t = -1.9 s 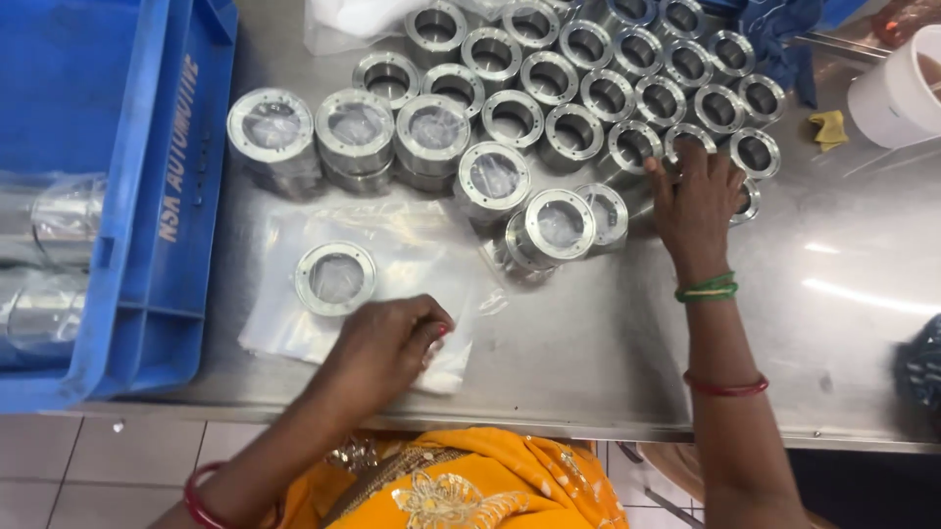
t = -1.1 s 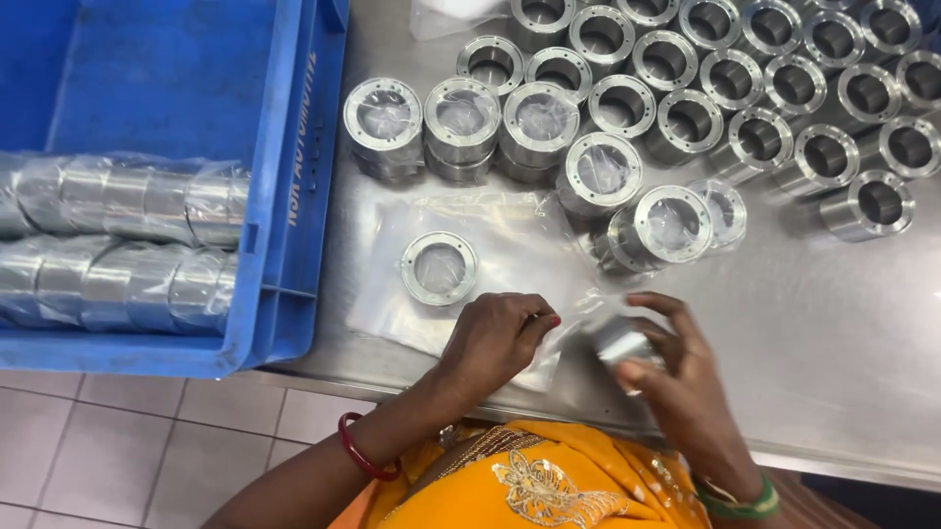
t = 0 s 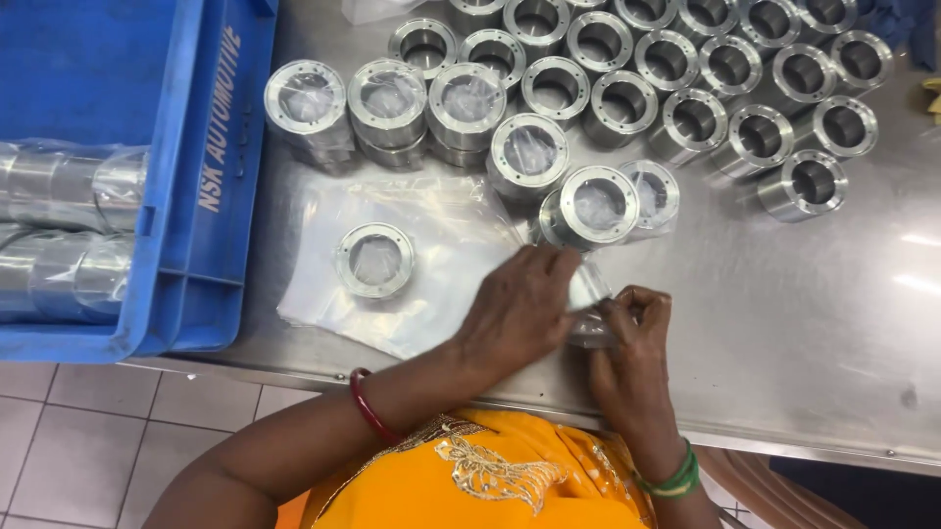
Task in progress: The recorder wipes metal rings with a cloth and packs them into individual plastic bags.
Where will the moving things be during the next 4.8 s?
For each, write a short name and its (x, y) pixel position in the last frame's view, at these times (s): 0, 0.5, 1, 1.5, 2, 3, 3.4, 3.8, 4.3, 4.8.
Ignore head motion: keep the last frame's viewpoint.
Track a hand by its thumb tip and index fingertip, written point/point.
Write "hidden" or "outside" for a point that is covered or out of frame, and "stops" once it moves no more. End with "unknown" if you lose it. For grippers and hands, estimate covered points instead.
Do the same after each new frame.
steel ring: (582, 287) (731, 244) (673, 182) stops
steel ring: (806, 185) (806, 185) (822, 180) (724, 251) (499, 299) (599, 317) (704, 321) (670, 259) stops
steel ring: (754, 141) (754, 141) (754, 141) (754, 141) (754, 141) (754, 141) (754, 141) (754, 141) (763, 245) (514, 337)
clear plastic bag: (588, 312) (730, 244) (674, 181) stops
clear plastic bag: hidden hidden (519, 297) (478, 332) (479, 306) (599, 323) (700, 321) (672, 256) stops
left hand: (584, 321)/(576, 264) (531, 386)/(522, 310) (513, 323)/(493, 317) (502, 334)/(474, 325) (467, 279)/(453, 280) (596, 346)/(582, 295) (574, 390)/(569, 299) (487, 352)/(490, 330) (494, 326)/(483, 310) (488, 313)/(483, 317)
right hand: (601, 344)/(597, 300) (740, 243)/(736, 236) (752, 135)/(768, 163) (669, 264)/(731, 214) (518, 292)/(547, 256) (604, 377)/(597, 342) (709, 293)/(726, 282) (770, 124)/(777, 122) (723, 251)/(750, 211) (508, 346)/(556, 282)

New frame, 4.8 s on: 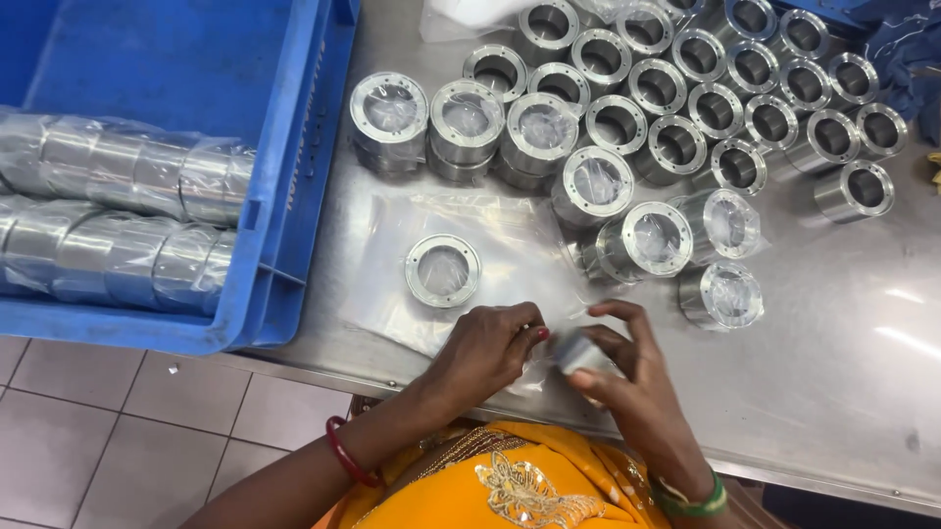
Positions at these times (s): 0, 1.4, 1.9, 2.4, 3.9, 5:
steel ring: (728, 223) (728, 223) (728, 223) hidden (731, 299) (459, 12)
steel ring: (722, 295) (722, 295) (722, 295) (722, 295) (803, 329) (491, 65)
steel ring: (582, 354) (644, 311) (687, 304) (734, 296) (820, 337) (526, 75)
bagged steel ring: (706, 241) (706, 241) hidden hidden (740, 331) (474, 38)
clear plastic bag: (729, 223) (729, 223) (729, 223) hidden (737, 297) hidden
clear plastic bag: (725, 295) (725, 295) (725, 295) hidden (801, 336) (494, 62)
clear plastic bag: (544, 350) (642, 315) (688, 307) (741, 299) (832, 341) (509, 91)
left hand: (544, 329)/(535, 331) (618, 352)/(597, 323) (570, 347)/(567, 303) (745, 267)/(804, 199) (737, 344)/(742, 272) (409, 49)/outside
right hand: (570, 362)/(607, 305) (657, 299)/(683, 260) (757, 249)/(761, 234) (746, 268)/(742, 258) (784, 361)/(801, 312) (489, 144)/outside

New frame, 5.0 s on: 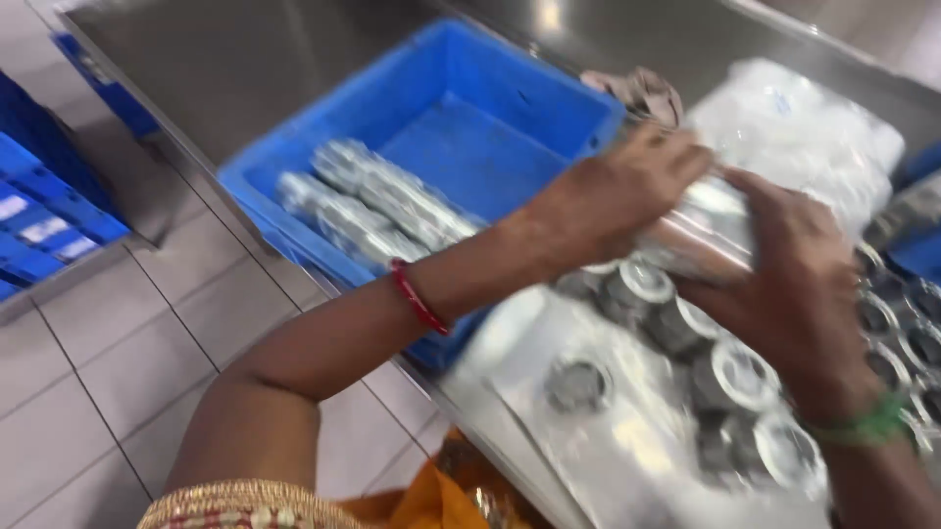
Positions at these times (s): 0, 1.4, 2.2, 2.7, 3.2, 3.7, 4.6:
steel ring: (691, 198) hidden (456, 171) stops
steel ring: (709, 235) (502, 204) stops
steel ring: (712, 257) hidden hidden hidden (505, 217) (505, 217) hidden
bagged steel ring: (703, 216) (481, 190) stops
stack of bagged steel rings: (767, 453) (781, 441) outside outside (819, 397) (450, 57) (447, 154)
stack of bagged steel rings: (732, 378) (732, 378) (742, 413) outside (816, 364) (432, 32) (403, 125)
clear plastic bag: (709, 235) hidden (481, 194) (481, 194) (481, 194) (481, 194) hidden
clear plastic bag: (712, 257) hidden hidden hidden hidden (499, 203) hidden
left hand: (640, 205)/(710, 148) (578, 190)/(579, 170) (707, 412)/(735, 402) outside (740, 355)/(836, 328) (398, 42)/(458, 9) (415, 117)/(432, 106)
right hand: (671, 286)/(727, 179) (741, 447)/(780, 377) outside outside (752, 410)/(841, 355) (412, 95)/(460, 27) (589, 155)/(596, 137)

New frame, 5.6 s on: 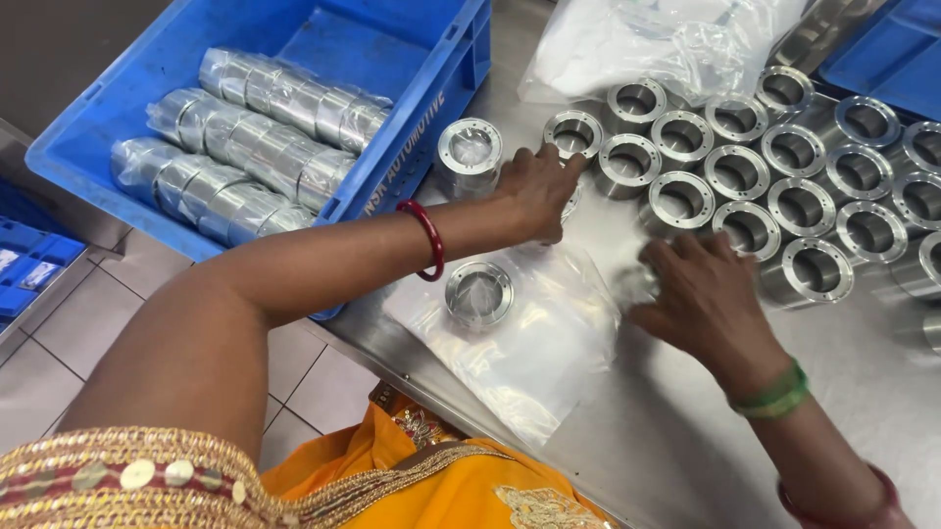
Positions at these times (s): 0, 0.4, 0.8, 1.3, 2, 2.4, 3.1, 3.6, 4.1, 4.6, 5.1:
stack of bagged steel rings: (641, 279) (790, 368) (833, 438) (785, 374) outside (417, 101) (406, 93) (397, 87) stops
stack of bagged steel rings: (556, 198) (653, 251) (774, 388) (759, 352) outside (366, 82) (360, 72) stops
stack of bagged steel rings: (469, 156) (469, 156) (469, 156) (469, 156) (469, 156) (469, 156) (495, 169) (503, 47) (324, 20) (347, 66) hidden
steel ring: (813, 272) (813, 272) (813, 272) (813, 272) (813, 272) (813, 272) (813, 272) (813, 272) (775, 252) (743, 235) (714, 219)
left hand: (548, 233)/(576, 159) (659, 281)/(682, 213) (722, 418)/(801, 361) (717, 356)/(796, 316) (321, 17)/outside (372, 97)/(407, 71) (561, 99)/(575, 55) (530, 38)/(507, 12) outside (347, 35)/(356, 33) (367, 13)/outside
right hand: (631, 317)/(644, 257) (760, 392)/(795, 345) (790, 456)/(840, 385) (740, 386)/(812, 318) (360, 23)/outside (381, 60)/(412, 63) (481, 200)/(495, 127) (481, 108)/(497, 34) outside (331, 3)/(354, 34) (715, 208)/(721, 202)

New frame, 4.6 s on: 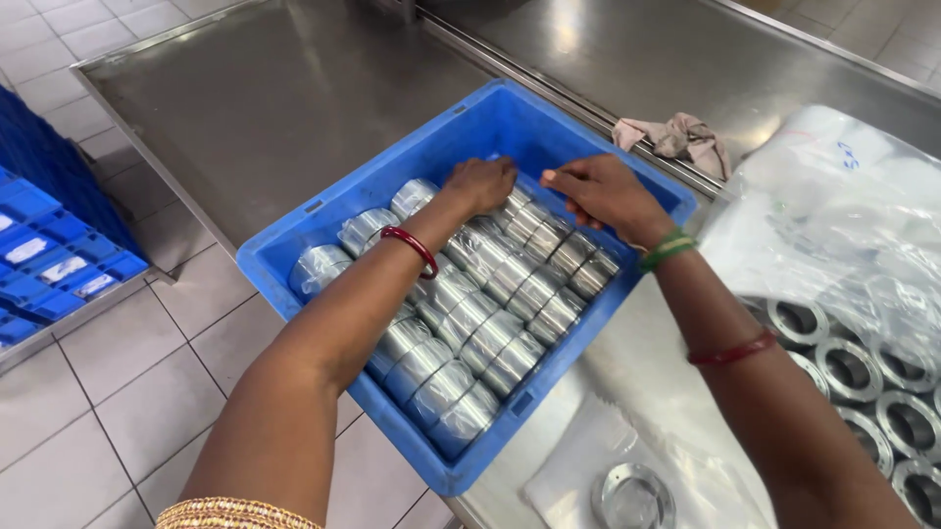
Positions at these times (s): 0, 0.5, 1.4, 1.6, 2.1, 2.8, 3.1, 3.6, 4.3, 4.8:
steel ring: outside outside outside outside outside outside outside outside (687, 391) (687, 391)
clear plastic bag: hidden hidden outside outside outside outside outside outside (687, 391) (687, 391)
left hand: (513, 173)/(515, 167) (597, 204)/(621, 186) outside outside outside outside outside outside outside outside
right hand: (549, 174)/(549, 197) outside outside outside outside outside outside (771, 523)/(775, 500) outside/(937, 512) outside

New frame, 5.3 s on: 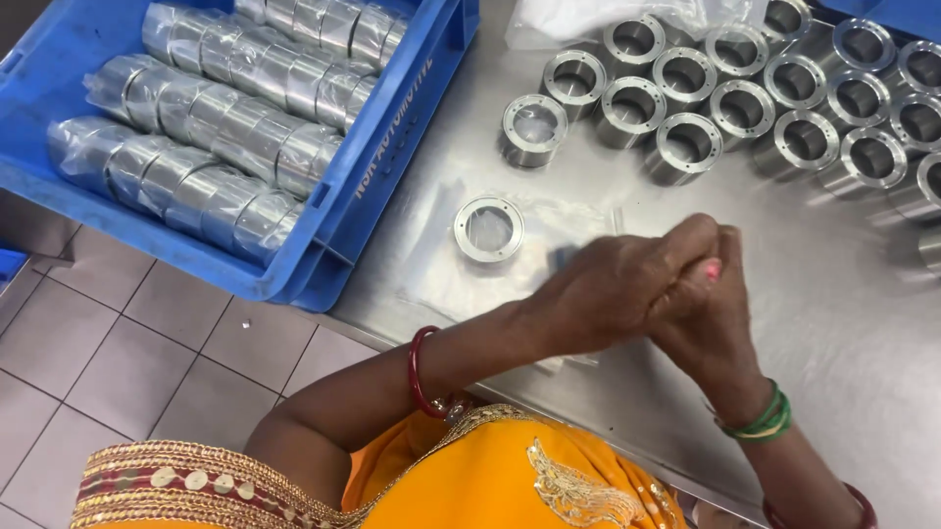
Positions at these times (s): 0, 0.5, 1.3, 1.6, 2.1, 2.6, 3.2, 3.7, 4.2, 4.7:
steel ring: (569, 262) (649, 268) (558, 183) (556, 168) stops
steel ring: (685, 147) (685, 147) (685, 147) (687, 136) (713, 280) (611, 287) (639, 268) (717, 270) (607, 191) (607, 191)
steel ring: (631, 112) (631, 112) (631, 112) (631, 112) (631, 112) (631, 112) (631, 112) (631, 112) (646, 76) (706, 261)
clear plastic bag: (585, 257) (653, 293) (558, 186) (556, 168) stops
clear plastic bag: hidden hidden hidden (587, 300) (597, 284) (606, 310) (650, 296) (716, 269) (607, 191) (607, 191)
left hand: (694, 276)/(685, 249) (644, 288)/(623, 251) (593, 320)/(582, 299) (586, 306)/(579, 304) (601, 288)/(588, 296) (628, 259)/(608, 256) (624, 297)/(618, 259) (620, 377)/(614, 291) (590, 327)/(581, 324) (594, 302)/(579, 302)
right hand: (625, 310)/(648, 273) (656, 319)/(646, 296) (550, 166)/(562, 144) (624, 127)/(668, 80) (673, 293)/(715, 231) (624, 290)/(647, 257) (652, 319)/(642, 288) (716, 237)/(755, 214) (606, 77)/(625, 48) (647, 276)/(684, 214)

